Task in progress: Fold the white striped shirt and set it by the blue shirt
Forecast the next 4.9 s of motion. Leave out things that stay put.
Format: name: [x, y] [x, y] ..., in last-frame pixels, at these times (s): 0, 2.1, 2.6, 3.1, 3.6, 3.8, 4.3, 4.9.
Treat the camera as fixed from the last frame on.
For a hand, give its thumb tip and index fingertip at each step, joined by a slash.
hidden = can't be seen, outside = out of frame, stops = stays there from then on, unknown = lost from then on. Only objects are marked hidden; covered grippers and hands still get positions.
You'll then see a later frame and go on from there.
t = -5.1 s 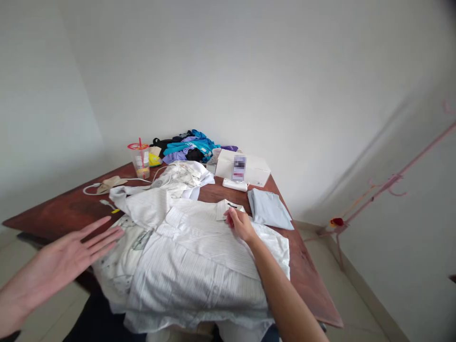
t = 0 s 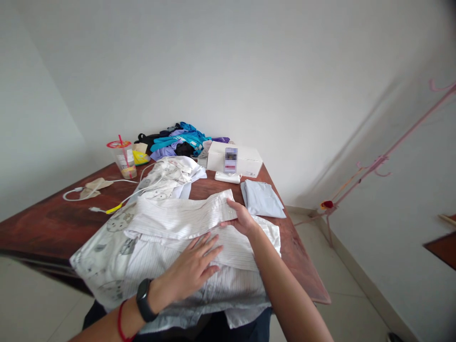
white striped shirt: [203, 249] [208, 256] [204, 260] [203, 262] [204, 259] stops
right hand: [226, 199]/[219, 204] [272, 249]/[273, 256] [275, 252]/[276, 245] [276, 254]/[272, 250] stops

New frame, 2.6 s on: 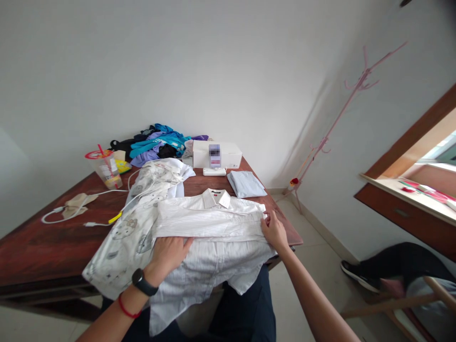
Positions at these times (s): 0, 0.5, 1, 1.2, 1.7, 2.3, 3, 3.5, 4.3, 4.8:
white striped shirt: [212, 242] [212, 243] [211, 241] [211, 241] [211, 241] [210, 241] [211, 243] [214, 245] [204, 248] [204, 245]
left hand: [192, 236]/[183, 233] [195, 260]/[195, 243] [193, 227]/[196, 214] [194, 228]/[191, 213] [186, 221]/[181, 208] unknown
right hand: [264, 221]/[264, 216] [265, 222]/[261, 221] [266, 223]/[261, 221] [266, 223]/[261, 221] [266, 223]/[261, 221] [265, 223]/[261, 221] [264, 221]/[265, 216] [260, 220]/[268, 211] [223, 216]/[217, 206] [219, 219]/[217, 204]

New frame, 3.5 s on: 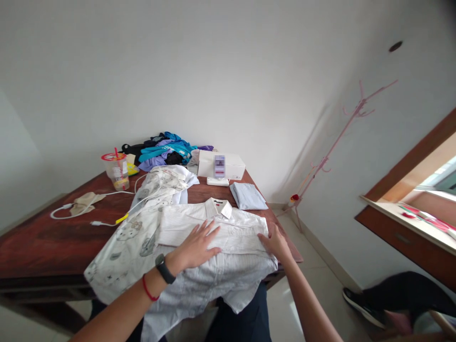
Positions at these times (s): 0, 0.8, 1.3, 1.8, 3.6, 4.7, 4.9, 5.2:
white striped shirt: [214, 255] [204, 257] stops
left hand: [218, 249]/[219, 227] [232, 259]/[228, 245] [229, 257]/[225, 253] [230, 219]/[228, 217] unknown
right hand: [261, 234]/[269, 225] [225, 226]/[220, 215] [221, 229]/[219, 214] [221, 231]/[226, 224] [227, 320]/[223, 322] [224, 212]/[223, 197] [224, 210]/[220, 202] [222, 207]/[227, 211]

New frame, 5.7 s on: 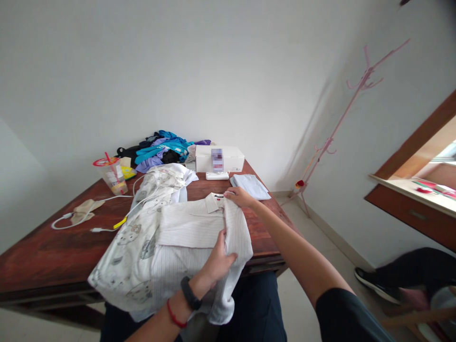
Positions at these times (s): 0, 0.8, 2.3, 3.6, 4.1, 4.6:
white striped shirt: [203, 250] [202, 255] [202, 254] [206, 239] stops
left hand: [236, 256]/[230, 230] outside [235, 240]/[242, 241] [235, 220]/[236, 210] [234, 223]/[235, 212] [233, 224]/[234, 214]
right hand: [223, 194]/[227, 199] [222, 199]/[226, 203] [231, 199]/[230, 193] [222, 193]/[220, 197] stops

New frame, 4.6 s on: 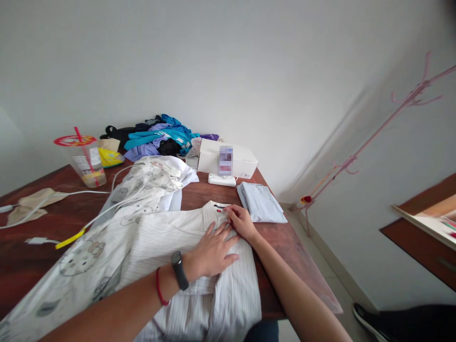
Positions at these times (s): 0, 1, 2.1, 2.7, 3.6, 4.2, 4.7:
left hand: [238, 258]/[240, 240] [237, 250]/[240, 240] [237, 249]/[240, 239] [237, 249]/[239, 239] [234, 246]/[236, 230] stops
right hand: [227, 209]/[223, 212] [227, 211]/[223, 215] [227, 212]/[223, 215] [231, 208]/[227, 212] [229, 215]/[228, 215] [232, 212]/[232, 220] [232, 213]/[232, 222]

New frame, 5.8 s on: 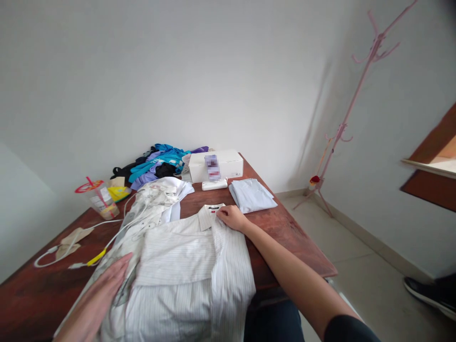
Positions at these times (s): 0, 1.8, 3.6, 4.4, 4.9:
white striped shirt: [192, 280] [223, 274] [227, 268] [227, 272] [227, 267]
left hand: [123, 266]/[131, 256] [244, 244]/[238, 223] outside/[248, 319] [250, 288]/[259, 283] [274, 315]/[275, 290]

